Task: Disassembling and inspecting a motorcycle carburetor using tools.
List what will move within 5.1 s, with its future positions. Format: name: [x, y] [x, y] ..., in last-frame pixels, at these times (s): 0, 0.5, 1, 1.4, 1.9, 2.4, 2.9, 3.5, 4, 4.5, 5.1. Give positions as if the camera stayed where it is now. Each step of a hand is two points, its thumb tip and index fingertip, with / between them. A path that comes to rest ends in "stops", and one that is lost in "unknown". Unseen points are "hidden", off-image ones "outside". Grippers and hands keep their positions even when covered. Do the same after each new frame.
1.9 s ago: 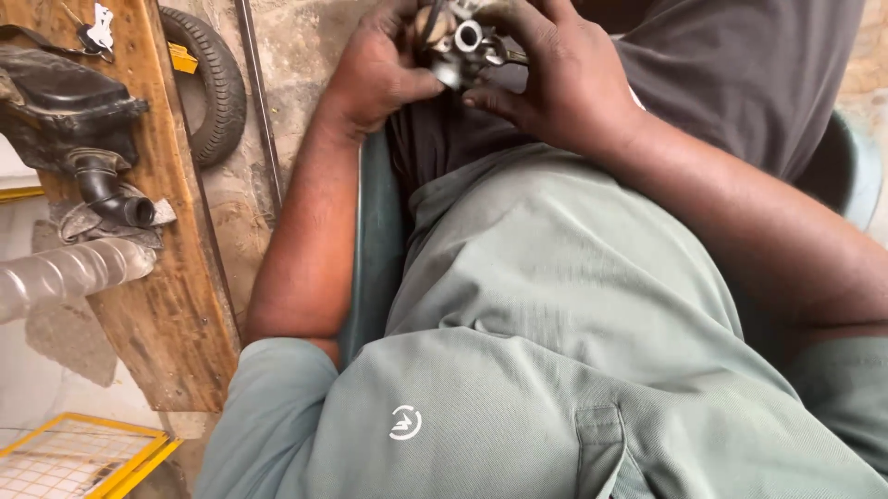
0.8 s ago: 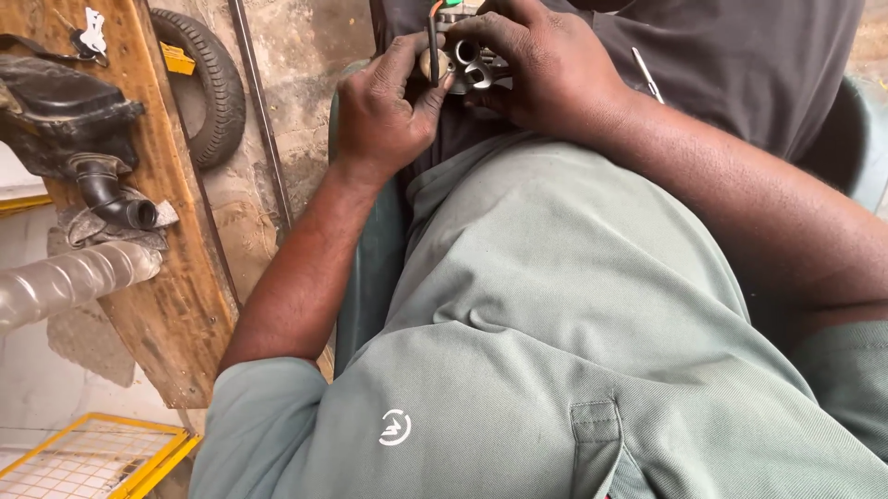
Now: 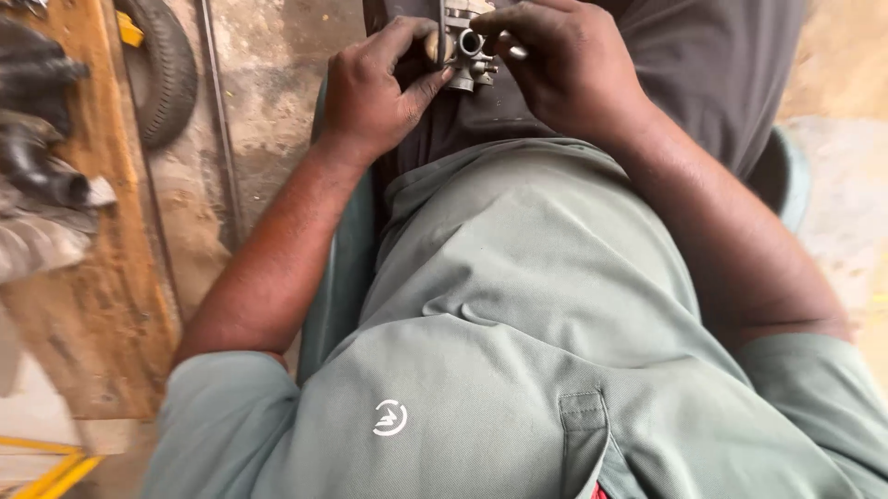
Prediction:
metal carburetor with intake pipe: [463, 47] [466, 53] [461, 50] [459, 47] [454, 39] [464, 38] [455, 30] [459, 42] [463, 49] stops
green-handled screwdriver: [645, 85] [645, 85] [645, 85] [645, 85] [645, 85] [645, 85] [631, 177] [753, 124] [605, 29] [462, 70] [447, 75]
small open-ended wrench: [515, 49] [495, 56] [491, 68] [486, 69] [482, 76] [536, 45] hidden hidden hidden hidden hidden
left hand: [452, 67]/[431, 31] [459, 70]/[439, 57] [461, 76]/[436, 47] [457, 68]/[435, 47] [452, 60]/[431, 45] [457, 69]/[432, 44] [443, 67]/[419, 33] [442, 81]/[424, 44] [453, 91]/[430, 49] [457, 89]/[434, 50] [461, 82]/[435, 41]
right hand: [500, 50]/[481, 15] [470, 68]/[470, 49] [472, 68]/[463, 47] [460, 65]/[457, 48] [467, 61]/[446, 39] [508, 61]/[511, 19] [654, 222]/[671, 202] [768, 126]/[786, 99] [666, 26]/outside [532, 54]/outside [520, 57]/outside

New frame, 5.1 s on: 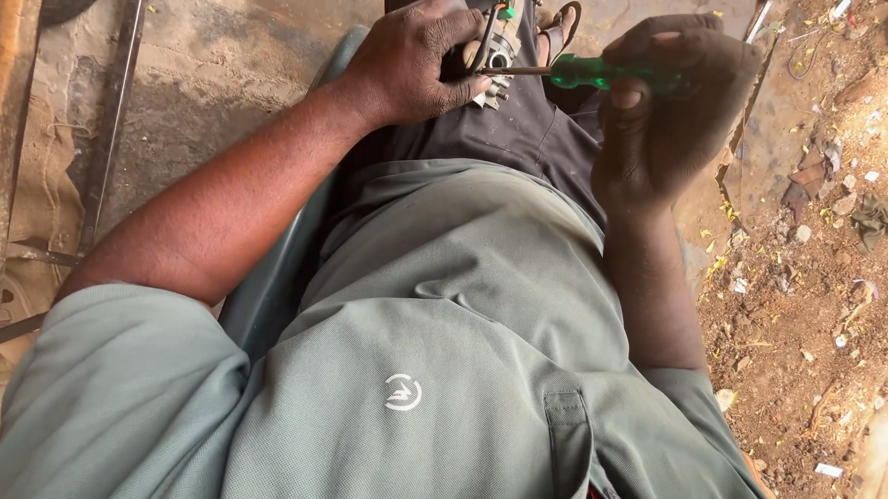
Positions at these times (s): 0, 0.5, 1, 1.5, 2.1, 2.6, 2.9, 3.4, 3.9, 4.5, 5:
green-handled screwdriver: [586, 72] [585, 69] [581, 59] [568, 48] [571, 55] [579, 53] [578, 68] [574, 71] [568, 65] [557, 71] [569, 61]
left hand: [486, 86]/[478, 39] [483, 84]/[480, 32] [482, 83]/[477, 35] [483, 85]/[472, 46] [481, 86]/[474, 42] [483, 87]/[475, 45] [481, 86]/[471, 60] [480, 85]/[467, 60] [478, 75]/[460, 54] stops
right hand: [622, 83]/[665, 48] [628, 81]/[666, 46] [566, 67]/outside [587, 68]/[622, 3] [581, 66]/outside [567, 67]/outside [573, 52]/outside [586, 66]/[632, 14] [580, 58]/[613, 14] [561, 82]/[596, 29] [562, 56]/outside

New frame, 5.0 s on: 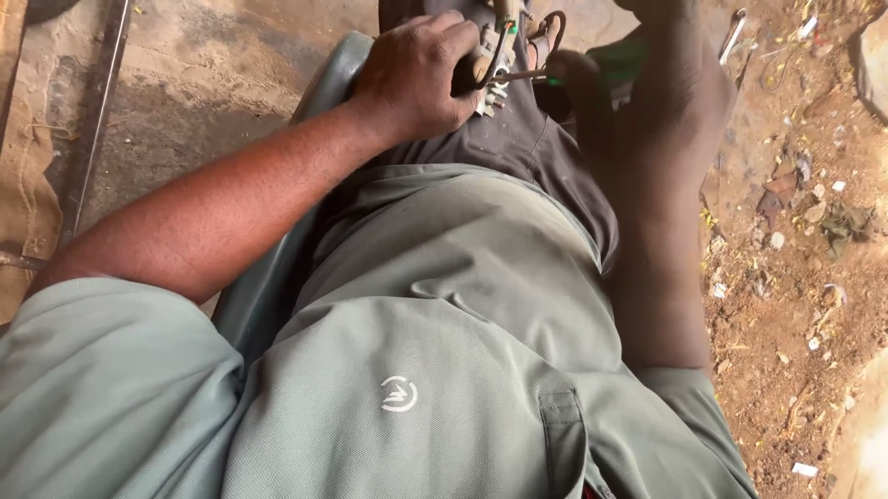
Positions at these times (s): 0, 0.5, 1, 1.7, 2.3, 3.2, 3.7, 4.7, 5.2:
metal carburetor with intake pipe: [497, 65] [496, 63] [492, 62] [498, 59] [485, 62] [493, 81] [516, 68] [547, 82] [551, 109]
green-handled screwdriver: [576, 68] [565, 81] [569, 82] [595, 72] [542, 136] hidden hidden hidden [375, 28]
small open-ended wrench: hidden hidden [593, 122] [722, 53] [576, 211] [621, 226] [621, 226] hidden hidden
left hand: [477, 80]/[462, 63] [482, 85]/[461, 58] [488, 89]/[477, 49] [485, 79]/[472, 62] [475, 84]/[461, 59] [474, 94]/[466, 75] [507, 92]/[485, 67] unknown
right hand: [566, 64]/[615, 8] [562, 89]/[607, 39] [538, 80]/[595, 39] [690, 83]/[712, 35] [548, 204]/[543, 168] unknown

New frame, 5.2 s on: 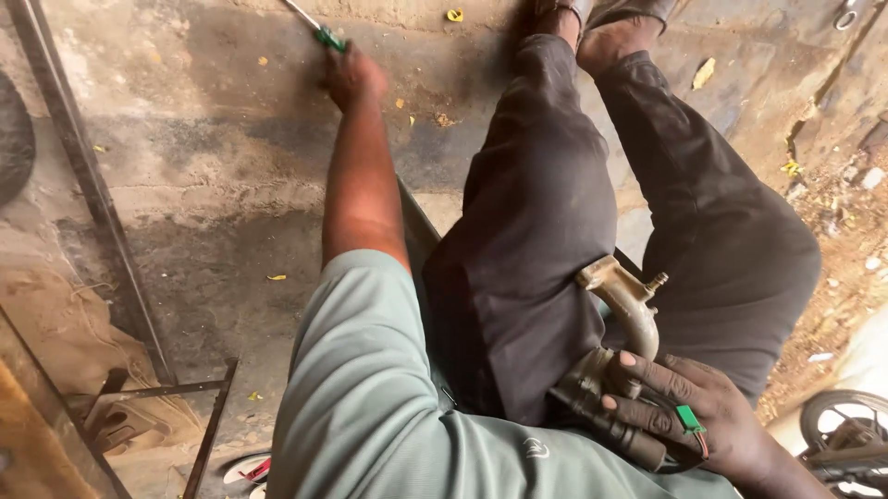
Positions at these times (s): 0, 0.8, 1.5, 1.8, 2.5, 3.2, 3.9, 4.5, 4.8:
metal carburetor with intake pipe: [617, 381] [642, 389] [621, 450] [617, 445] [601, 452] [613, 442] [615, 450] stops
green-handled screwdriver: [326, 36] [345, 146] [602, 426] [578, 432] [579, 413] [592, 426] [614, 431] [609, 417] [609, 418]
left hand: [357, 57]/[347, 46] [350, 181]/[372, 180] [636, 458]/[614, 396] [627, 466]/[601, 398] [632, 435]/[607, 398] [643, 454]/[614, 409] [572, 469]/[599, 444] [579, 450]/[591, 438] [575, 452]/[591, 438]
right hand: [640, 425]/[610, 399] [613, 433]/[635, 398] [590, 474]/[631, 459] [594, 448]/[618, 453] [597, 458]/[616, 484] [703, 455]/[699, 437] [676, 435]/[668, 424] [664, 440]/[661, 433] [662, 452]/[656, 439]

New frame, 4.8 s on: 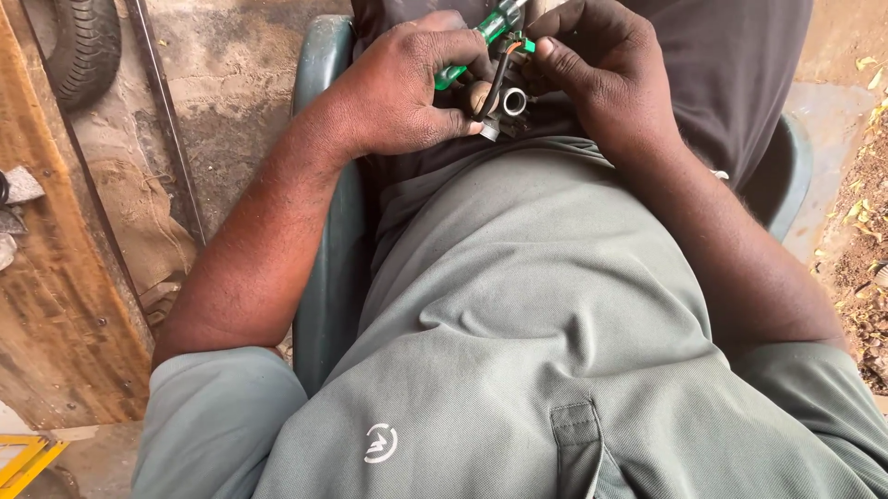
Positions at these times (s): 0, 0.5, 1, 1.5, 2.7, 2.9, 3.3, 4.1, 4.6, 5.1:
metal carburetor with intake pipe: [502, 91] [501, 92] [488, 89] [484, 89] [480, 83] [478, 83] [481, 81] [480, 86] [493, 87] [480, 114]
green-handled screwdriver: [486, 32] [484, 29] [478, 30] [476, 30] [471, 26] [470, 27] [471, 27] [471, 30] [476, 31] [441, 85]
left hand: [481, 135]/[480, 81] [480, 133]/[474, 79] [473, 127]/[472, 77] [470, 125]/[464, 81] [468, 120]/[458, 80] [468, 122]/[456, 82] [466, 124]/[458, 82] [468, 126]/[459, 80] [464, 137]/[462, 77] [445, 145]/[459, 76]
right hand: [539, 44]/[537, 42] [522, 82]/[540, 54] [492, 117]/[522, 76] [481, 130]/[500, 104] [473, 116]/[474, 112] [472, 113]/[477, 111] [482, 111]/[484, 95] [467, 118]/[487, 98] [513, 76]/[529, 66] [484, 78]/[449, 28]

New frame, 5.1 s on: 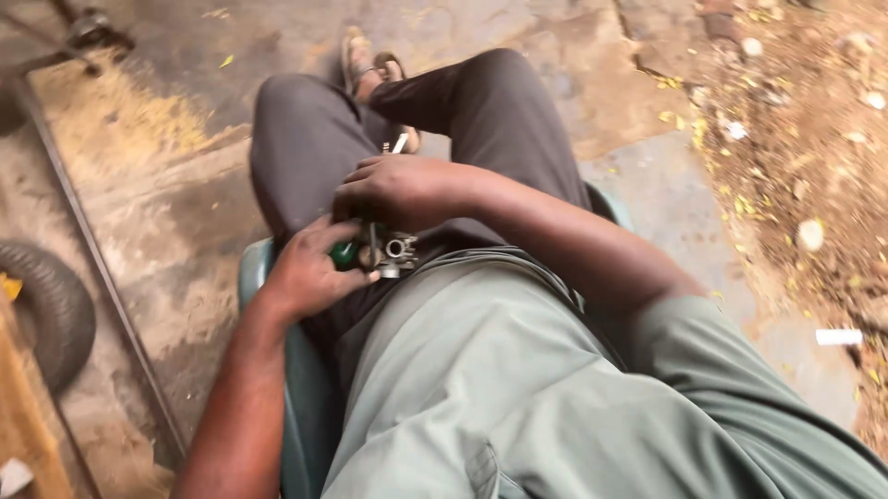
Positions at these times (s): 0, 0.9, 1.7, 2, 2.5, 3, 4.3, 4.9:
metal carburetor with intake pipe: [391, 247] [385, 233] [388, 220] stops
green-handled screwdriver: [352, 241] [439, 209] [406, 228] [394, 252] [397, 237] stops
left hand: [375, 279]/[366, 230] [368, 273]/[356, 222] [381, 244]/[365, 232] [379, 247]/[364, 232] [380, 248]/[366, 231] [378, 251]/[367, 232] stops
right hand: [377, 225]/[339, 207] [422, 228]/[415, 166] [408, 223]/[404, 191] [405, 247]/[375, 223] [419, 238]/[395, 203] [399, 241]/[389, 209] stops

